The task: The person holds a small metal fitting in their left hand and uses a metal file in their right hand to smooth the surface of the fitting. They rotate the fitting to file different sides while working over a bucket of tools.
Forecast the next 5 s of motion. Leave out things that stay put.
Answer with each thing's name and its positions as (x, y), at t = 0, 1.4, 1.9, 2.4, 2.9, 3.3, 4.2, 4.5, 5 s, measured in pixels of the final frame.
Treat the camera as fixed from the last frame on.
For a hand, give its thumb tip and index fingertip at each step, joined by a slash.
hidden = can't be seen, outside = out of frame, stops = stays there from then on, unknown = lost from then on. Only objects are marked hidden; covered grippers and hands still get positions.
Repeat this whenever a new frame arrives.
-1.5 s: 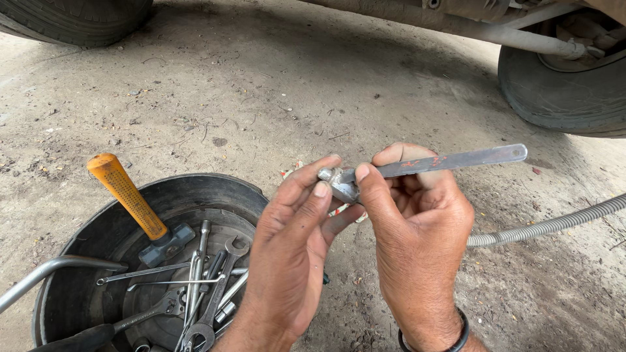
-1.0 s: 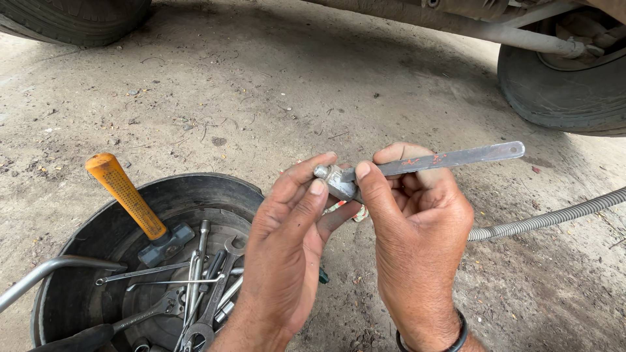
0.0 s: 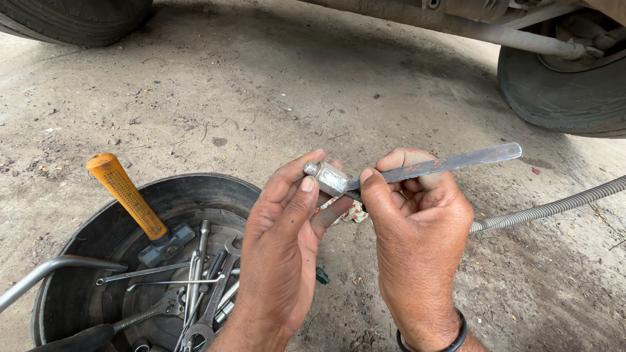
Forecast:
hexagonal metal fitting on a corrugated hose: (330, 179) (325, 174) (334, 180) (338, 185) (339, 185) (342, 187) (340, 186) (337, 183) (343, 187)
left hand: (307, 179)/(322, 156) (301, 177)/(316, 150) (314, 179)/(330, 154) (323, 189)/(338, 163) (322, 188)/(339, 162) (323, 189)/(338, 164) (321, 186)/(336, 161) (317, 185)/(332, 160) (324, 187)/(341, 162)
right hand: (370, 173)/(380, 163) (364, 174)/(374, 164) (359, 174)/(370, 165) (357, 175)/(367, 164) (363, 172)/(373, 164) (368, 170)/(377, 163) (373, 168)/(379, 160) (369, 172)/(376, 165) (367, 170)/(374, 164)

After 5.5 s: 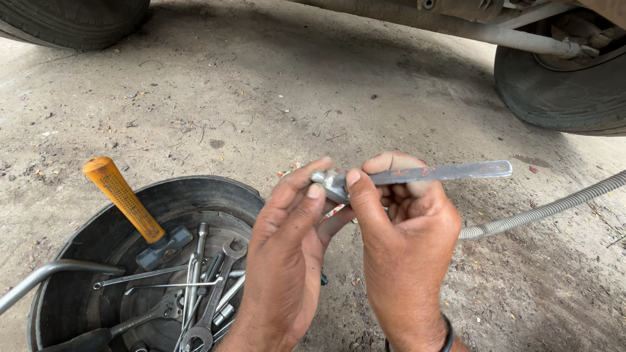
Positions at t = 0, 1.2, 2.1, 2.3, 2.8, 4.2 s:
left hand: (313, 190)/(329, 164) (307, 187)/(319, 160) (308, 187)/(320, 161) (308, 190)/(320, 168) (313, 188)/(327, 166) (304, 182)/(316, 158)

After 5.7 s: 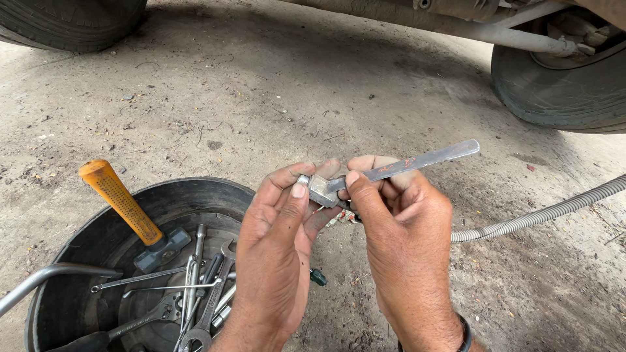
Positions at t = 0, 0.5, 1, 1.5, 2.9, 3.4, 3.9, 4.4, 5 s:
hexagonal metal fitting on a corrugated hose: (321, 191) (324, 193) (332, 200) (325, 194) (322, 192) (321, 192) (304, 190) (304, 191) (252, 228)
flat gray metal filing blade: (404, 165) (405, 166) (399, 169) (398, 171) (409, 169) (405, 167) (393, 163) (366, 156) (319, 243)
left hand: (299, 186)/(313, 169) (303, 191)/(316, 174) (313, 193)/(326, 174) (306, 191)/(317, 174) (302, 187)/(312, 169) (305, 187)/(315, 168) (279, 188)/(296, 171) (276, 186)/(299, 170) (215, 227)/(282, 229)
right hand: (356, 178)/(350, 167) (360, 178)/(356, 167) (350, 180)/(348, 170) (348, 181)/(344, 170) (360, 177)/(361, 163) (357, 174)/(356, 159) (338, 182)/(330, 167) (349, 182)/(343, 176) (292, 224)/(289, 211)

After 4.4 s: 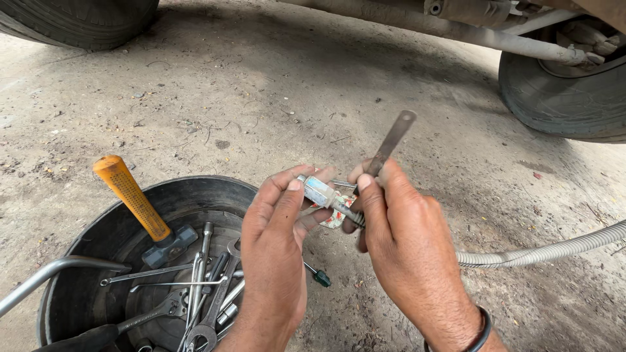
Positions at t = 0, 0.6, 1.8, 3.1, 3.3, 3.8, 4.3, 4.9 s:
hexagonal metal fitting on a corrugated hose: (318, 192) (265, 226) (335, 277) (347, 289) (349, 291) (352, 289) stops
flat gray metal filing blade: (380, 158) (333, 243) (437, 318) (436, 324) (427, 324) (419, 325) (437, 324) (433, 324)
left hand: (291, 186)/(313, 170) (230, 224)/(295, 228) (304, 264)/(357, 274) (326, 277)/(360, 271) (329, 274)/(362, 265) (323, 278)/(354, 265) (323, 287)/(351, 268) (328, 286)/(358, 265)
right hand: (363, 183)/(356, 178) (307, 223)/(304, 210) (420, 316)/(389, 284) (395, 307)/(398, 295) (384, 307)/(385, 295) (376, 312)/(381, 300) (393, 308)/(395, 297) (390, 308)/(391, 298)

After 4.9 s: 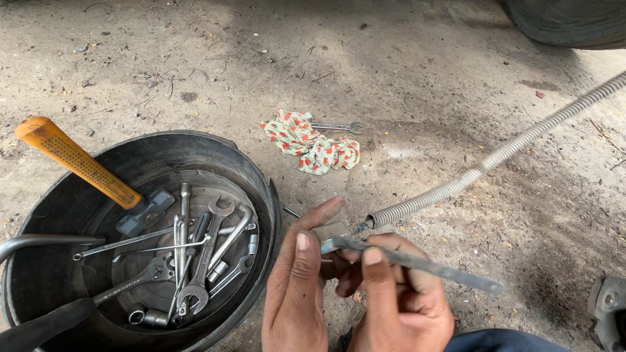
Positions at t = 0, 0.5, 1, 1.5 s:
flat gray metal filing blade: (418, 263) (416, 264) (430, 271) (435, 274)
left hand: (297, 236)/(334, 209) (290, 235)/(332, 211) (293, 224)/(338, 214) (294, 230)/(338, 224)

